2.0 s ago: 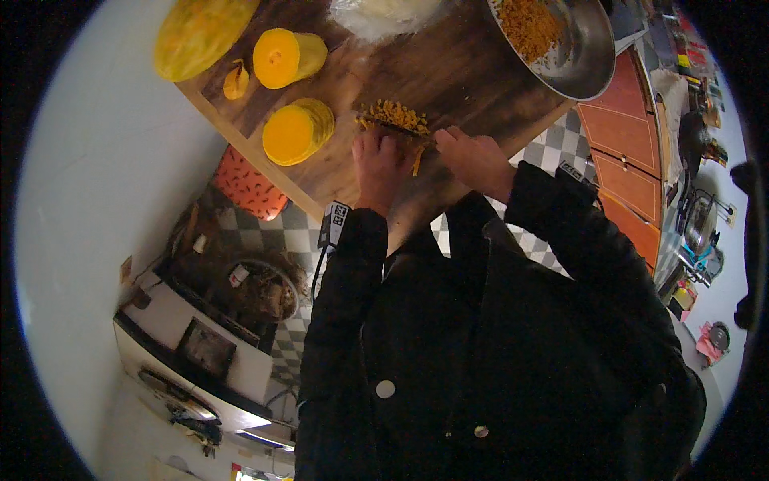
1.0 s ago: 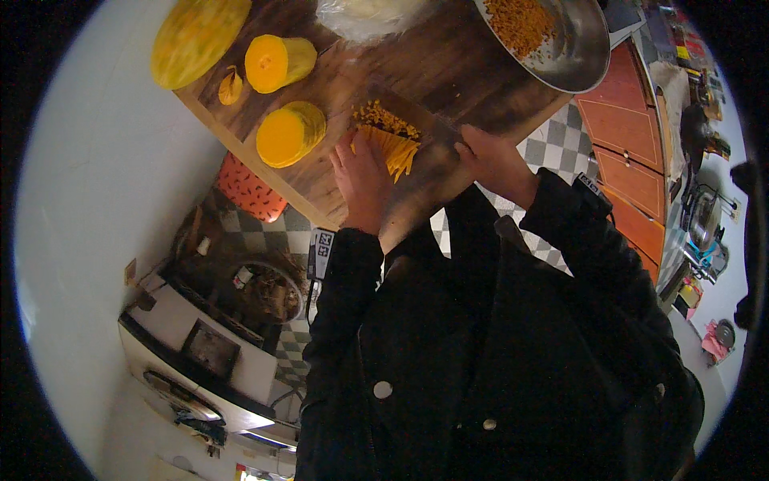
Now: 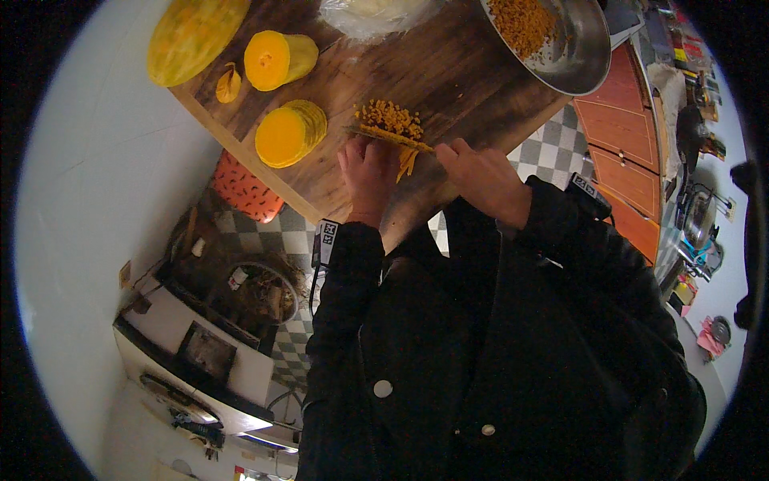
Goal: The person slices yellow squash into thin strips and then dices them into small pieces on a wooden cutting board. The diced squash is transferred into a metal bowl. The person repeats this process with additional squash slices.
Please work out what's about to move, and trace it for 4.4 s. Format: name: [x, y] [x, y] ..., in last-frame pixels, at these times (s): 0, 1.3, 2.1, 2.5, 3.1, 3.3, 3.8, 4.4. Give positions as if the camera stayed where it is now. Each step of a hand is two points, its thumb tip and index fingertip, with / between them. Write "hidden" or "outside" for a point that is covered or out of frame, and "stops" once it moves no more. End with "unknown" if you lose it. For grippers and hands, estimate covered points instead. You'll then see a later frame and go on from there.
steel cleaver: [394, 138] [394, 140] [422, 96] [415, 118] [406, 143] [413, 130] [407, 147] [401, 149]
bunch of yellow squash strips: [396, 154] [398, 157] [381, 150] [386, 154] [387, 158] stops
left hand: [393, 151]/[383, 141] [397, 154]/[388, 142] [423, 168]/[406, 147] [417, 176]/[390, 148] [411, 173]/[363, 140] [403, 169]/[378, 150] [413, 176]/[399, 162] [410, 169]/[396, 154]
right hand: [450, 168]/[446, 154] [443, 169]/[438, 151] [462, 140]/[467, 129] [462, 154]/[468, 148] [453, 180]/[452, 168] [457, 172]/[458, 161] [464, 184]/[457, 167] [463, 185]/[455, 168]

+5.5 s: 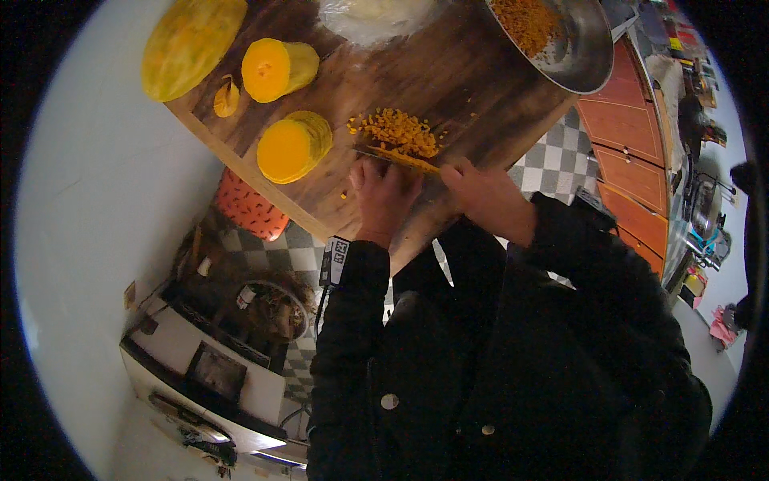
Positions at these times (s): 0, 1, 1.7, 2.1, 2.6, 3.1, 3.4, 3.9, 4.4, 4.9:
steel cleaver: [401, 159] [400, 165] [395, 158] [401, 160] [404, 122] [415, 126] [415, 129] [411, 149] [402, 155] [400, 152]
left hand: [413, 175]/[400, 166] [408, 183]/[397, 167] [412, 179]/[401, 166] [413, 175]/[400, 166] [374, 156]/[359, 139] [432, 185]/[408, 160] [418, 167]/[375, 146] [412, 178]/[379, 152] [409, 177]/[400, 164] [412, 179]/[400, 166]
right hand: [453, 193]/[448, 174] [463, 199]/[453, 180] [456, 190]/[451, 176] [457, 190]/[454, 176] [453, 159]/[459, 152] [461, 163]/[470, 157] [464, 164]/[471, 159] [465, 181]/[461, 167] [465, 186]/[457, 172] [456, 177]/[449, 163]

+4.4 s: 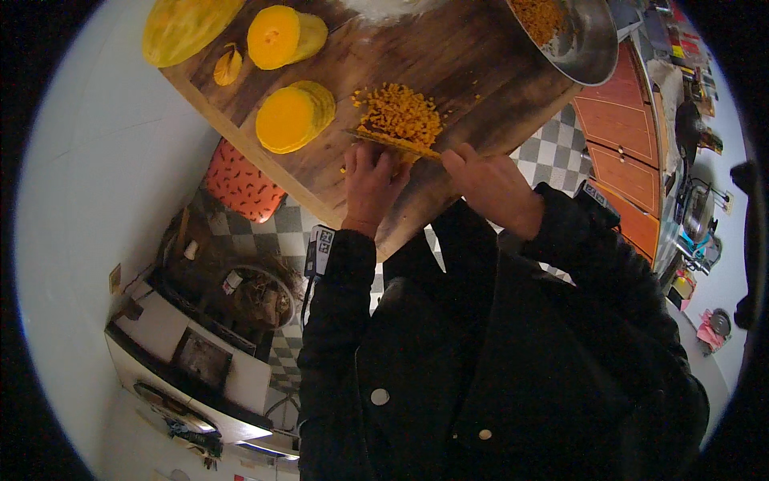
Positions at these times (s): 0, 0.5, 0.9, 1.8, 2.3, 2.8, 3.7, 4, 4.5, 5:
steel cleaver: [396, 143] [394, 140] [389, 136] [390, 134] [417, 117] [417, 121] [399, 148] [395, 136] [397, 140] [389, 141]
left hand: [402, 165]/[394, 152] [405, 168]/[393, 154] [403, 168]/[391, 152] [401, 168]/[389, 156] [368, 142]/[350, 122] [378, 149]/[364, 135] [402, 164]/[398, 156] stops
right hand: [458, 176]/[451, 162] [449, 166]/[443, 152] [446, 165]/[440, 155] [441, 165]/[444, 157] [460, 155]/[465, 148] [461, 160]/[468, 154] [462, 175]/[453, 162] [452, 165]/[443, 150] [454, 169]/[447, 158] [452, 171]/[447, 160]

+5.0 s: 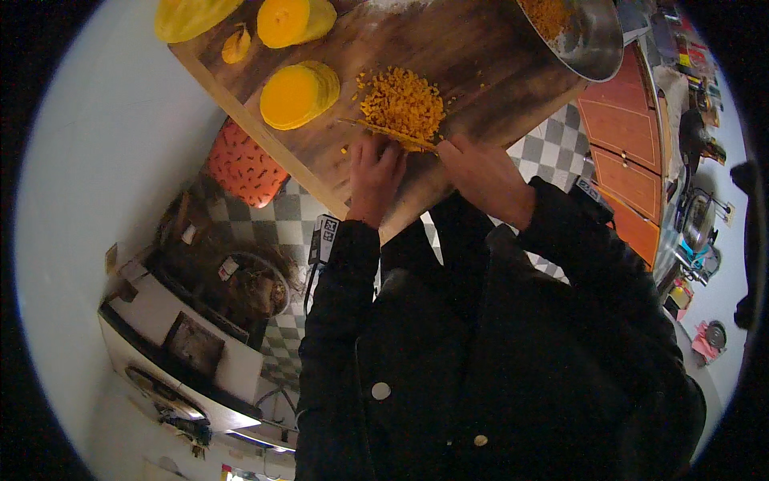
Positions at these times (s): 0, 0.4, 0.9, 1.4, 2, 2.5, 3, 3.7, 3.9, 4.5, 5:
steel cleaver: [392, 133] [391, 134] [392, 141] [395, 145] [397, 124] [405, 116] [396, 143] [385, 137] [387, 147] [389, 145] [379, 150]
left hand: [400, 156]/[399, 145] [401, 159]/[397, 145] [396, 160]/[398, 147] [399, 163]/[395, 153] [402, 160]/[396, 151] [384, 151]/[377, 130] [389, 159]/[387, 151] [388, 158]/[389, 147] [388, 159]/[389, 150] [387, 165]/[387, 155] [380, 169]/[379, 160]
right hand: [454, 166]/[450, 155] [446, 168]/[442, 155] [448, 175]/[446, 164] [449, 176]/[449, 169] [446, 157]/[448, 148] [455, 153]/[461, 147] [451, 174]/[449, 167] [439, 168]/[434, 156] [445, 177]/[442, 168] [433, 169]/[430, 159] [441, 175]/[433, 163]

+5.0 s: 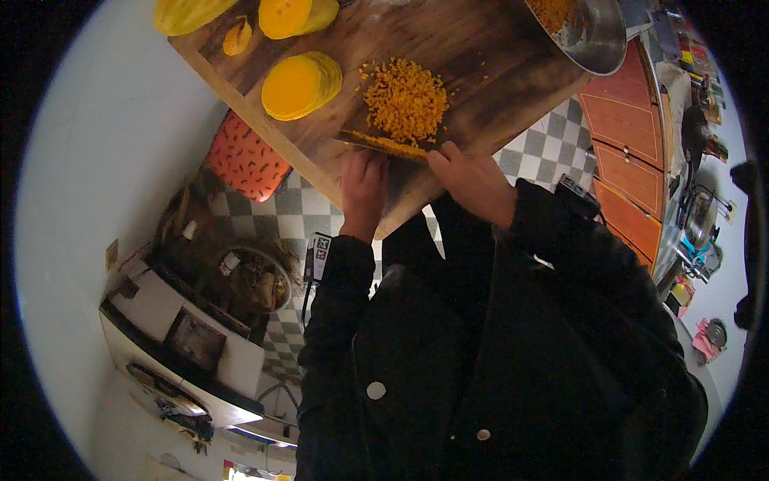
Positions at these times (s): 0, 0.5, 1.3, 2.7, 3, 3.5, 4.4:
steel cleaver: [382, 146] [371, 140] [370, 142] [379, 148] [377, 151] [400, 116] [444, 121]
pile of diced yellow squash: [404, 100] [404, 100] [404, 100] [404, 100] [404, 100] [404, 100] [392, 113]
left hand: [383, 164]/[383, 155] [381, 163]/[381, 153] [377, 163]/[379, 154] [369, 167]/[375, 159] [368, 171]/[373, 161] [381, 158]/[384, 146] [370, 114]/[351, 80]
right hand: [444, 171]/[437, 159] [434, 174]/[428, 162] [430, 177]/[427, 168] [432, 179]/[430, 168] [432, 182]/[429, 172] [438, 154]/[442, 143] [488, 156]/[482, 143]

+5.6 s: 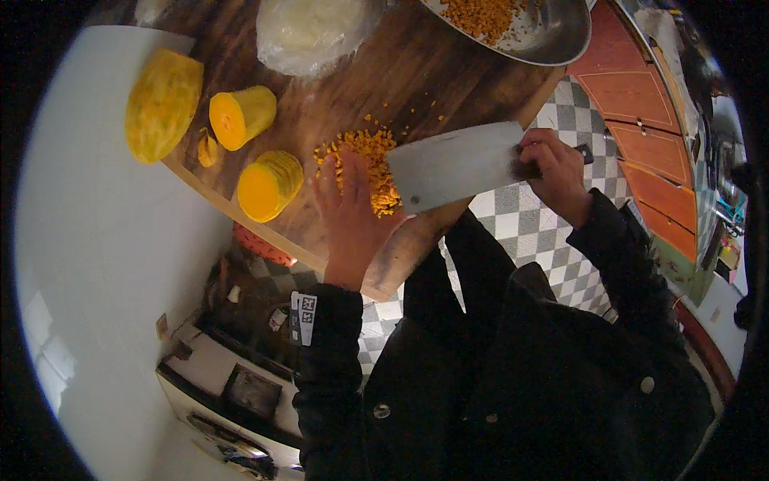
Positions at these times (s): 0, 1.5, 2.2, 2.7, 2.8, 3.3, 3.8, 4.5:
steel cleaver: [457, 166] [375, 165] [503, 33] [586, 44] [592, 45] [609, 24] [434, 121] [370, 140]
pile of diced yellow squash: [363, 171] [357, 162] outside [494, 1] outside outside [488, 5] [488, 5]
left hand: [413, 213]/[354, 158] [394, 162]/[347, 155] [547, 28]/outside outside outside outside [346, 154]/[321, 136] [364, 199]/[327, 193]
right hand: [520, 165]/[524, 155] [420, 197]/[413, 167] [546, 75]/[536, 43] [613, 60]/[592, 37] [627, 72]/[606, 48] [642, 57]/[627, 36] [486, 127]/[473, 100] [419, 134]/[401, 113]

